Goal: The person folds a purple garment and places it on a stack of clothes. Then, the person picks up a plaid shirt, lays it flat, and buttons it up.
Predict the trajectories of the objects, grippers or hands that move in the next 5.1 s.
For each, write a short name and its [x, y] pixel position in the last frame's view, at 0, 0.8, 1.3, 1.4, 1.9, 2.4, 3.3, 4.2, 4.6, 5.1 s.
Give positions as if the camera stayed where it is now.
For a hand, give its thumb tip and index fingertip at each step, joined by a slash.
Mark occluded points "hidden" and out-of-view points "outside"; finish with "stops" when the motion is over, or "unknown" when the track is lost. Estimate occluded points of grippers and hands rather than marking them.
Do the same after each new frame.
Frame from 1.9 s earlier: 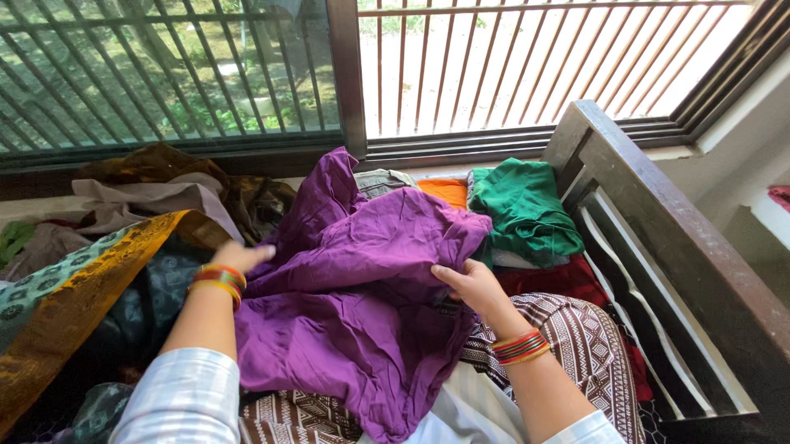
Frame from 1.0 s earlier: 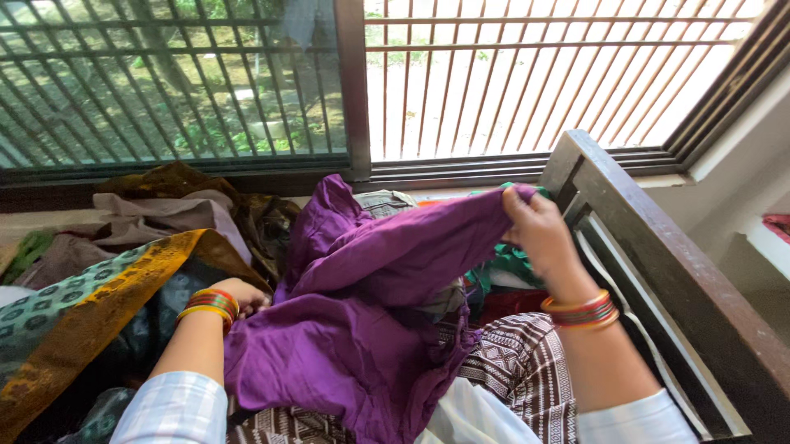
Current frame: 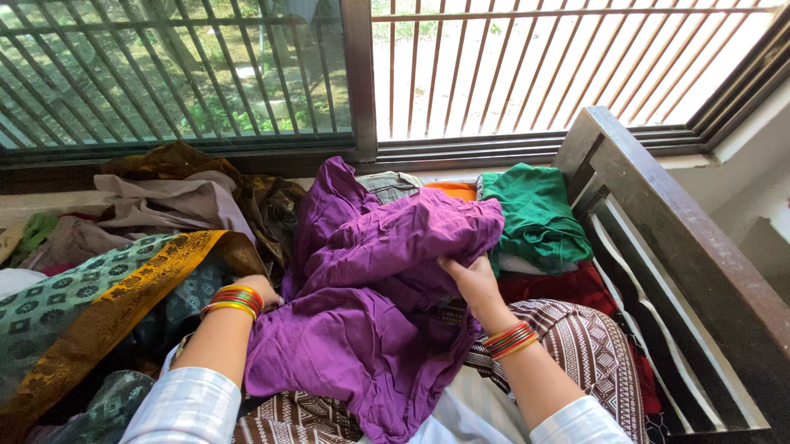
purple garment: [370, 290] [391, 294] [389, 293] [389, 295] [372, 268] [435, 63] [422, 247] [416, 218] [401, 215] [365, 251]
left hand: [282, 303]/[265, 296] [331, 224]/[318, 193] [319, 253]/[293, 266] [319, 254]/[293, 264] [243, 123]/[254, 131] outside [316, 268]/[328, 272] [296, 127]/[316, 144] [244, 93]/[286, 126] [216, 156]/[239, 163]
right hand: [442, 257]/[449, 239] [466, 303]/[461, 304] [489, 273]/[480, 260] [497, 251]/[478, 243] [493, 234]/[477, 237] outside [535, 275]/[529, 273] [558, 206]/[553, 212] [559, 205]/[516, 218] [520, 233]/[516, 241]

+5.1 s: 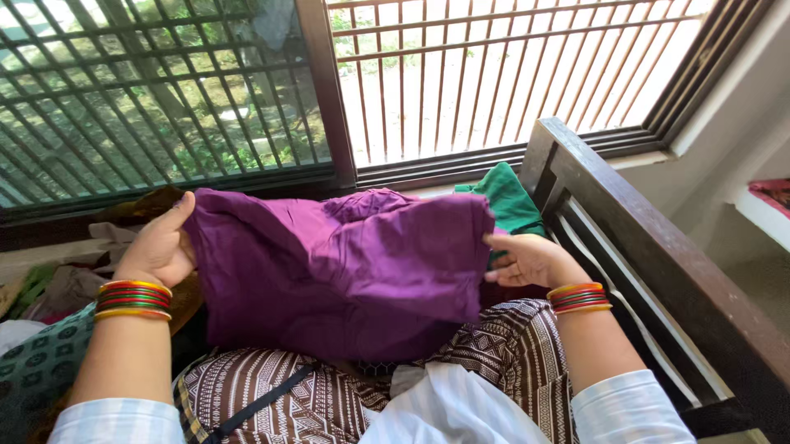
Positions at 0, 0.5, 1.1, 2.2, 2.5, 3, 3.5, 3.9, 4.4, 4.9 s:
purple garment: [343, 271] [343, 272] [341, 184] [375, 159] [406, 159] [409, 188] [409, 152] [398, 139] [412, 247] [386, 268]
left hand: [192, 195]/[215, 199] [208, 199]/[229, 206] outside/[26, 110] [98, 54]/[64, 30] [156, 102]/[160, 66] [174, 137]/[183, 123] [131, 64]/[128, 61] outside [217, 103]/[228, 115] [374, 115]/[368, 106]
right hand: [490, 239]/[491, 248] [437, 311]/[464, 308] outside/[569, 5] [620, 9]/outside [652, 24]/outside [623, 83]/[624, 41] [659, 17]/[671, 16] outside [599, 72]/[600, 81] [394, 108]/[382, 101]

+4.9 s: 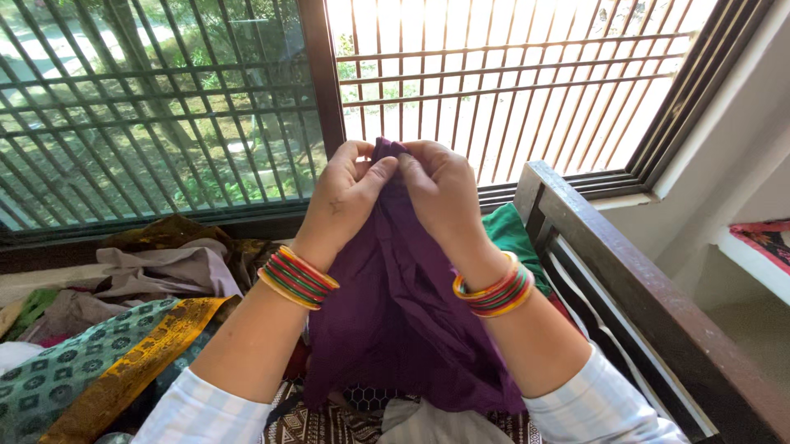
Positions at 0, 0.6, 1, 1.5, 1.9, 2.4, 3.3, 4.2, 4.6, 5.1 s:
purple garment: [395, 302] [362, 263] [326, 255] [325, 252] [325, 255] [415, 251] [379, 31] [407, 317] stops
left hand: [389, 165]/[383, 157] [314, 130]/[322, 105] [273, 109]/[277, 86] [272, 108]/[276, 86] [232, 104]/[239, 81] [285, 139]/[292, 130] outside/[209, 9] [333, 354]/[344, 355] [374, 283]/[386, 270] [337, 264]/[332, 243]
right hand: [407, 160]/[396, 154] [438, 196]/[432, 175] [452, 278]/[428, 235] [443, 247]/[424, 201] [471, 228]/[476, 219] [526, 111]/[510, 100] unknown

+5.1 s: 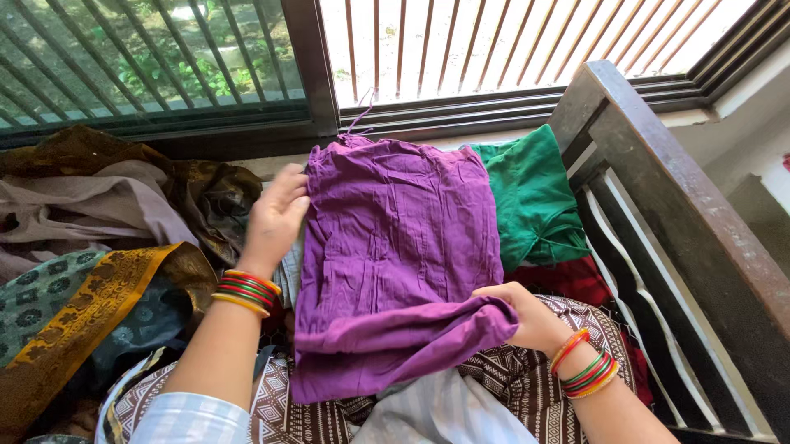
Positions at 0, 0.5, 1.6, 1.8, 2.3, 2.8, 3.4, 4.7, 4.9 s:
purple garment: [397, 265] [402, 274] [402, 274] [402, 274] [402, 274] [404, 282] [409, 279] [406, 296] [409, 294]
left hand: [305, 203]/[296, 172] [349, 221]/[348, 193] [376, 260]/[375, 222] [367, 251]/[369, 225] [336, 298]/[322, 307] [319, 359]/[305, 364] [324, 381]/[322, 388] [280, 340]/[277, 340] [272, 335]/[265, 334]
right hand: [475, 328]/[467, 312] [437, 189]/[430, 186] [331, 155]/[320, 147] [380, 217]/[368, 211] [421, 311]/[409, 305] [413, 341]/[415, 331] [417, 338]/[418, 328] [453, 384]/[447, 369] [478, 372]/[473, 363]

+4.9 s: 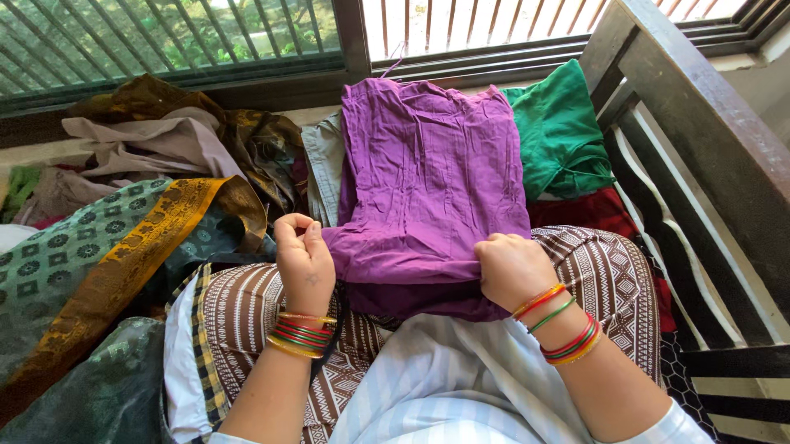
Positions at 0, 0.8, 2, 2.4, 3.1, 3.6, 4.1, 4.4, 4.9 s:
purple garment: [430, 201] [428, 199] [435, 199] [434, 198] [428, 186] [421, 179] [415, 98] [431, 120] [429, 118]
left hand: [314, 223]/[309, 223] [353, 258]/[343, 248] [338, 289]/[337, 271] [415, 316]/[411, 242] [365, 254]/[365, 252] [314, 230]/[315, 221] [307, 95]/[315, 71] [362, 146]/[366, 137] [364, 136]/[371, 142]
right hand: [489, 269]/[485, 263] [519, 292]/[510, 227] [509, 262]/[508, 252] [497, 267]/[498, 256] [489, 289]/[485, 263] [512, 268]/[508, 251] [521, 68]/[506, 66] [514, 64]/[495, 76] [487, 127]/[476, 110]

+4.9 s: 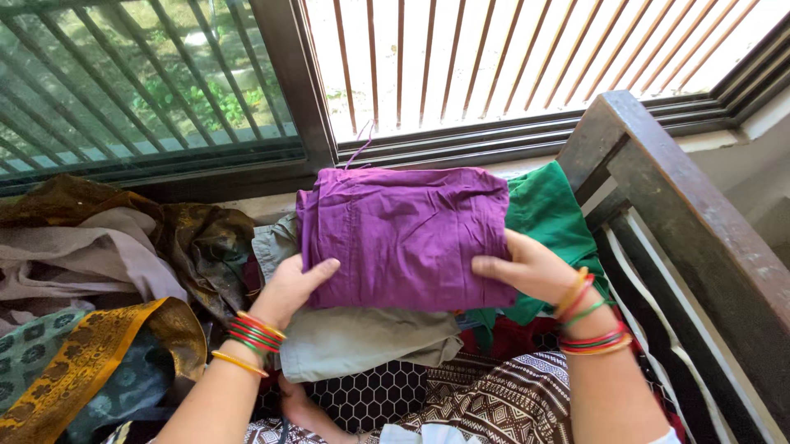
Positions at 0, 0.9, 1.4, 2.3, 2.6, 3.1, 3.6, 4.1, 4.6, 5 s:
purple garment: [405, 239] [393, 254] [392, 261] [392, 261] [392, 261] [391, 265] [383, 237] [234, 392] outside outside
left hand: [327, 257]/[337, 257] [312, 264]/[288, 229] [394, 231]/[388, 200] [351, 241]/[333, 215] [329, 282]/[305, 253] [312, 326]/[282, 284] [335, 314]/[339, 297] [248, 314]/[283, 286] [246, 310]/[295, 284] [276, 300]/[329, 278]
right hand: [475, 264]/[461, 234] [488, 246]/[494, 215] [383, 264]/[398, 220] [449, 232]/[478, 214] [444, 253]/[466, 219] [357, 349]/[332, 288] [377, 250]/[369, 232] outside outside/[342, 344] [370, 440]/[383, 317]

